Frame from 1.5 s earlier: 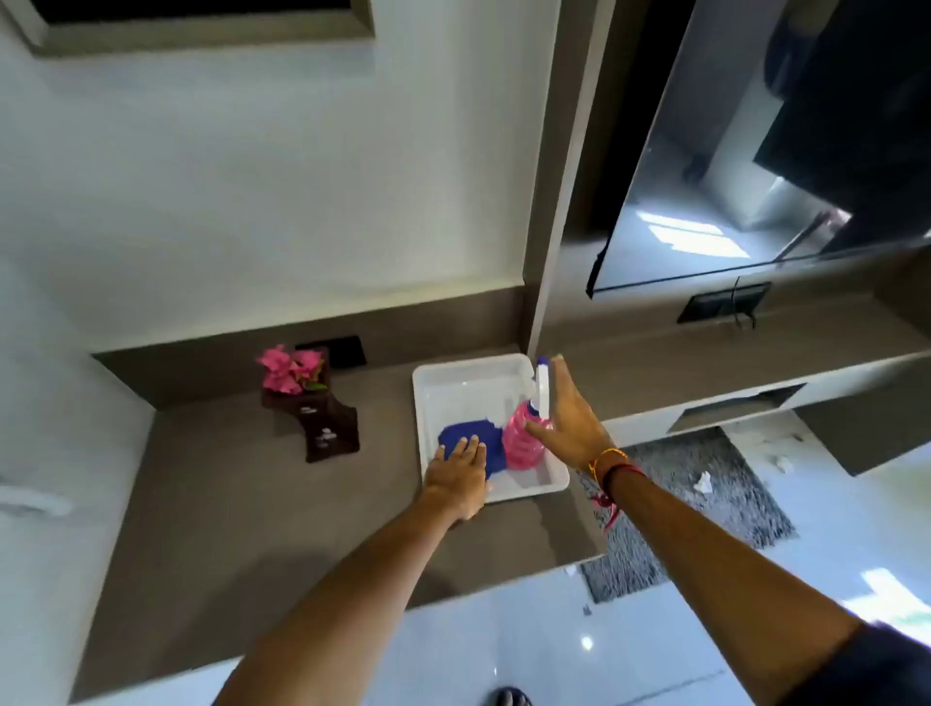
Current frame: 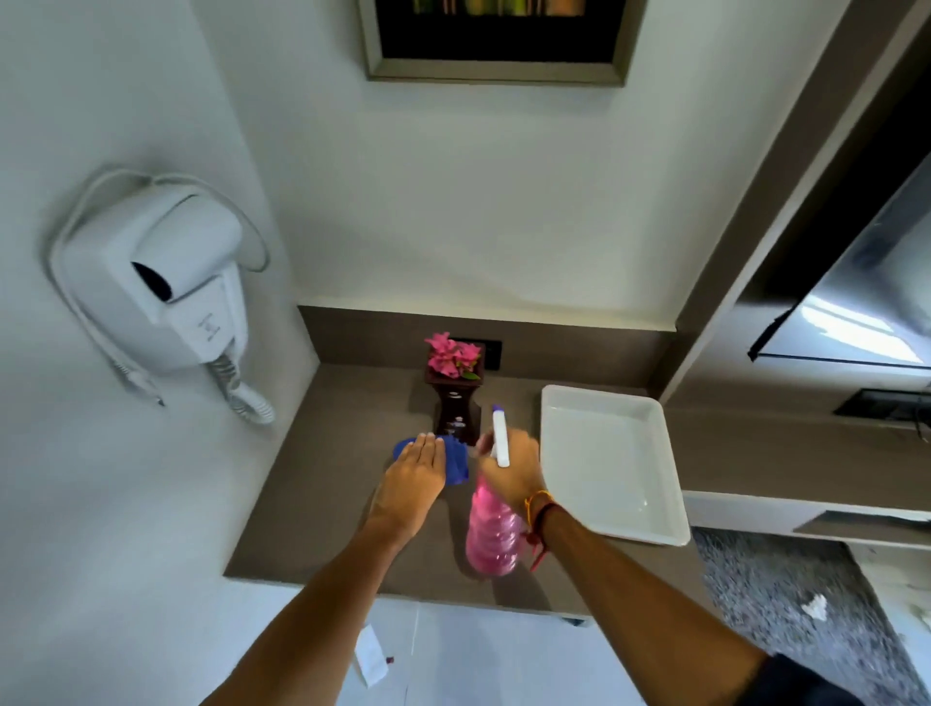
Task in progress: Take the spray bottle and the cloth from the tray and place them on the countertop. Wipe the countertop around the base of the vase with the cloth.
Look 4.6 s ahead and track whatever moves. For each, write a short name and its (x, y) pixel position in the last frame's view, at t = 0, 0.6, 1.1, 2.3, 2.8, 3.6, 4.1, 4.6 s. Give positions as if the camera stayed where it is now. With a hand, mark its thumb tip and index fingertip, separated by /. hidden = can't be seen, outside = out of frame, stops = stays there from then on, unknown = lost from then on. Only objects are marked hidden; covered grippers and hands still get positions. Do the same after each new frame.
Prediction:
pink spray bottle: (495, 512) (467, 543) (484, 521) (632, 472) (630, 482) stops
blue cloth: (436, 457) (397, 471) (406, 457) (527, 440) (467, 449) (412, 421) (452, 398) (434, 427)
left hand: (415, 509)/(427, 460) (388, 509)/(394, 462) (397, 489)/(404, 445) (514, 456)/(525, 418) (451, 479)/(462, 433) (426, 442)/(420, 433) (472, 413)/(440, 395) (451, 439)/(430, 435)
right hand: (486, 451)/(481, 451) (424, 472)/(440, 488) (450, 440)/(465, 462) (624, 474)/(671, 469) (489, 390)/(510, 345) (464, 397)/(485, 363) stops

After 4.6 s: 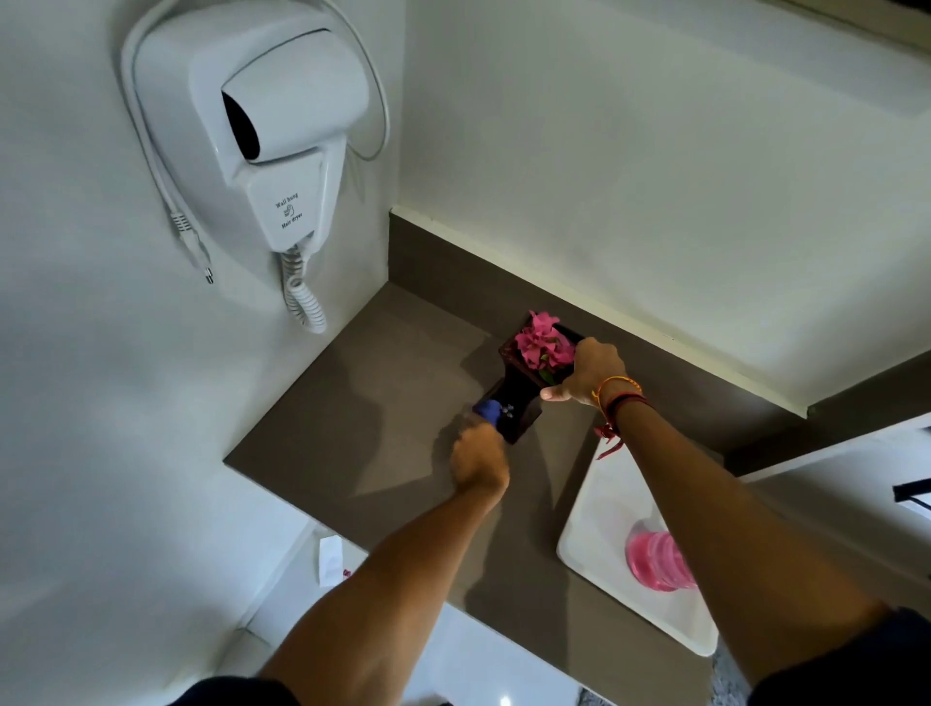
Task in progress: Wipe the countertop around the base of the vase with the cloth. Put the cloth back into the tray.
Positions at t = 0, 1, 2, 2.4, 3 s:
blue cloth: (489, 412) (462, 403) (486, 462) (570, 464) (611, 503)
left hand: (502, 434)/(481, 417) (467, 426)/(456, 392) (478, 480)/(495, 459) (547, 481)/(580, 452) (607, 553)/(641, 520)
right hand: (538, 398)/(571, 370) (538, 397)/(571, 368) (542, 396)/(566, 354) (612, 459)/(591, 493) (637, 515)/(631, 509)

